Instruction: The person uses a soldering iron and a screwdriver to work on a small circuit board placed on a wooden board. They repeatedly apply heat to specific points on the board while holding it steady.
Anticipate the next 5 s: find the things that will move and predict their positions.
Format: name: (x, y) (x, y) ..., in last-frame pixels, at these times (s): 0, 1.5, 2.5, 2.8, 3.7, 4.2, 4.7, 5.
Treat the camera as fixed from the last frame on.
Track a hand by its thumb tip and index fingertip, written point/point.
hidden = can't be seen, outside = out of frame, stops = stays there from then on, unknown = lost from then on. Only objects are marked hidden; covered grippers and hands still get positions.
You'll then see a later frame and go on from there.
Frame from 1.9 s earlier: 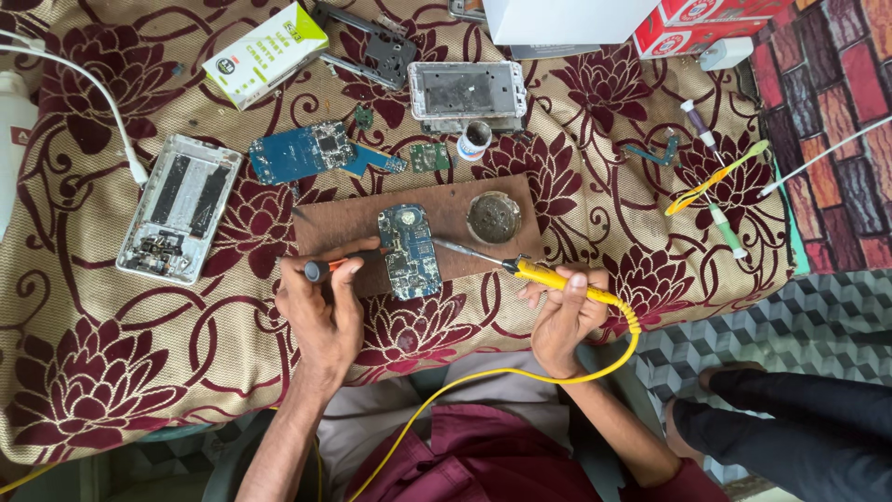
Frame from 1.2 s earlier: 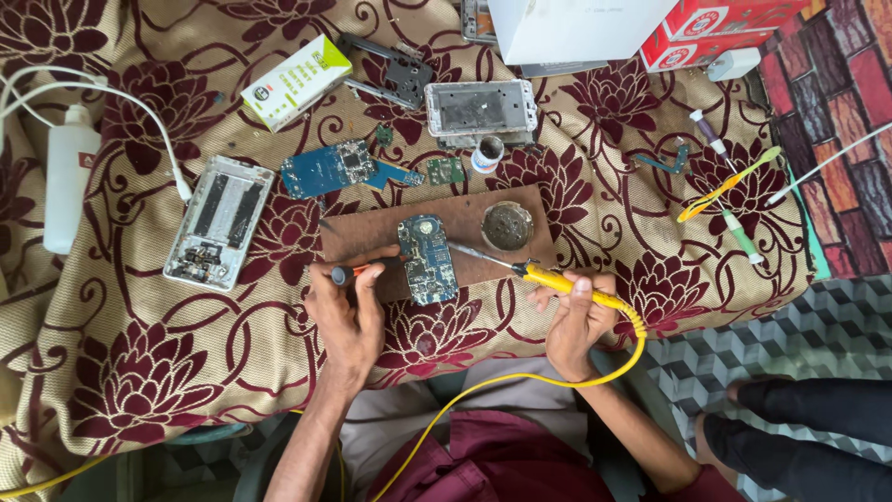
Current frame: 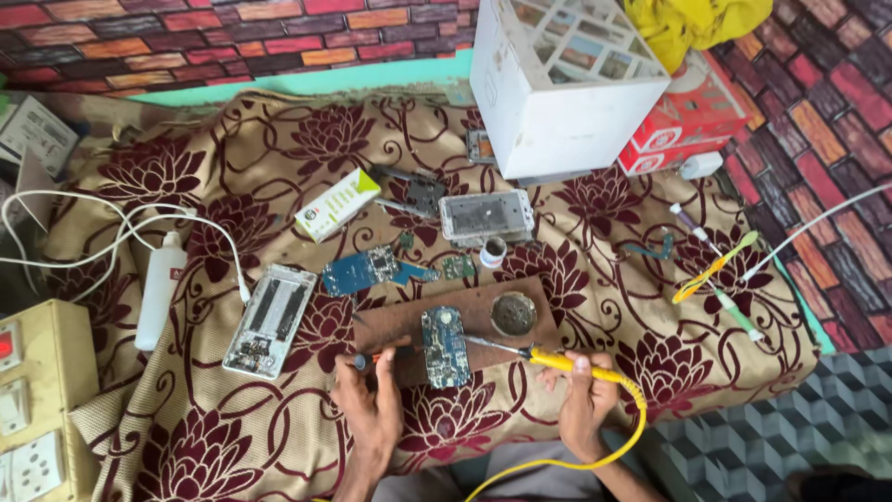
yellow soldering iron: (546, 358) (568, 330) (557, 337) (564, 335) (552, 357) stops
right hand: (582, 361)/(570, 360) (596, 341)/(593, 341) (585, 337)/(581, 334) (598, 339)/(594, 338) (598, 357)/(574, 352) stops

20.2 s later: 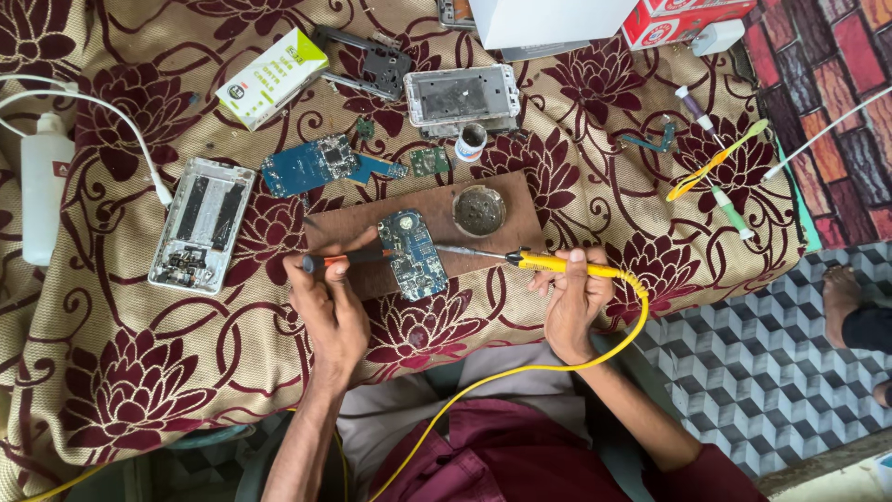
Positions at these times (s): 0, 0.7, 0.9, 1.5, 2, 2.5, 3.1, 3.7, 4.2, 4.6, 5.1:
black and orange screwdriver: (343, 259) (341, 257) (335, 254) (337, 254) (338, 254) (340, 253) (343, 255) (329, 255) (330, 255) (332, 253) (317, 254)
left hand: (334, 258)/(330, 262) (326, 254)/(324, 257) (319, 253)/(316, 257) (320, 252)/(316, 249) (321, 254)/(315, 251) (326, 258)/(319, 253) (335, 255)/(330, 256) (314, 259)/(311, 255) (314, 256)/(310, 250) (319, 255)/(313, 246) (296, 253)/(297, 248)
right hand: (578, 253)/(562, 258) (578, 255)/(561, 261) (577, 254)/(561, 260) (576, 254)/(558, 260) (576, 255)/(557, 259) (573, 255)/(555, 260) (570, 253)/(553, 258) (571, 254)/(553, 257) (573, 257)/(553, 258) (568, 255)/(551, 256) (559, 263)/(544, 263)

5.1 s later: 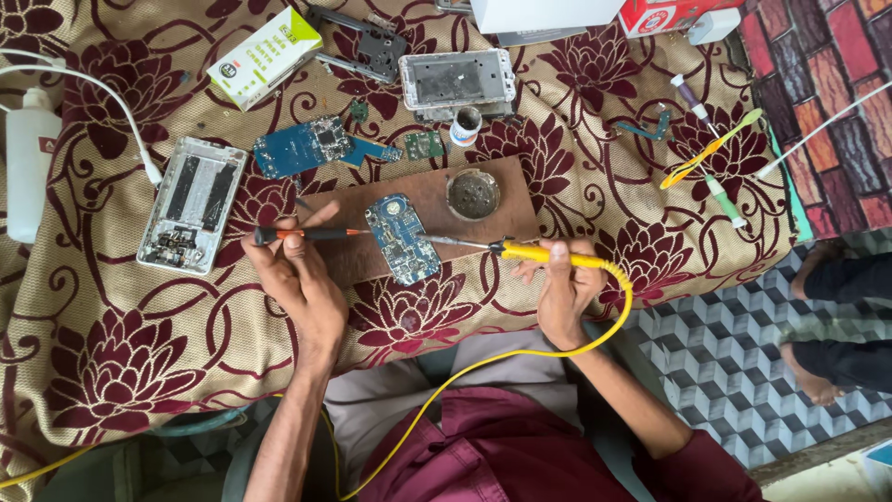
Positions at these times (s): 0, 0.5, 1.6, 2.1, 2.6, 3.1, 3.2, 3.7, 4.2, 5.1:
yellow soldering iron: (516, 251) (500, 266) (525, 256) (529, 252) (524, 255) (528, 251) stops
black and orange screwdriver: (312, 234) (314, 228) (329, 243) (335, 239) (330, 235) (330, 237) stops
left hand: (291, 232)/(292, 227) (300, 228)/(296, 230) (308, 243)/(314, 239) (322, 235)/(322, 233) (316, 231)/(316, 231) (318, 234)/(313, 234) (315, 236)/(311, 236) (319, 237)/(312, 241) (329, 233)/(311, 244) (336, 241)/(312, 254)
right hand: (558, 247)/(543, 247) (531, 276)/(537, 277) (573, 252)/(554, 251) (577, 241)/(559, 247) (572, 247)/(556, 254) (580, 240)/(560, 245) stops

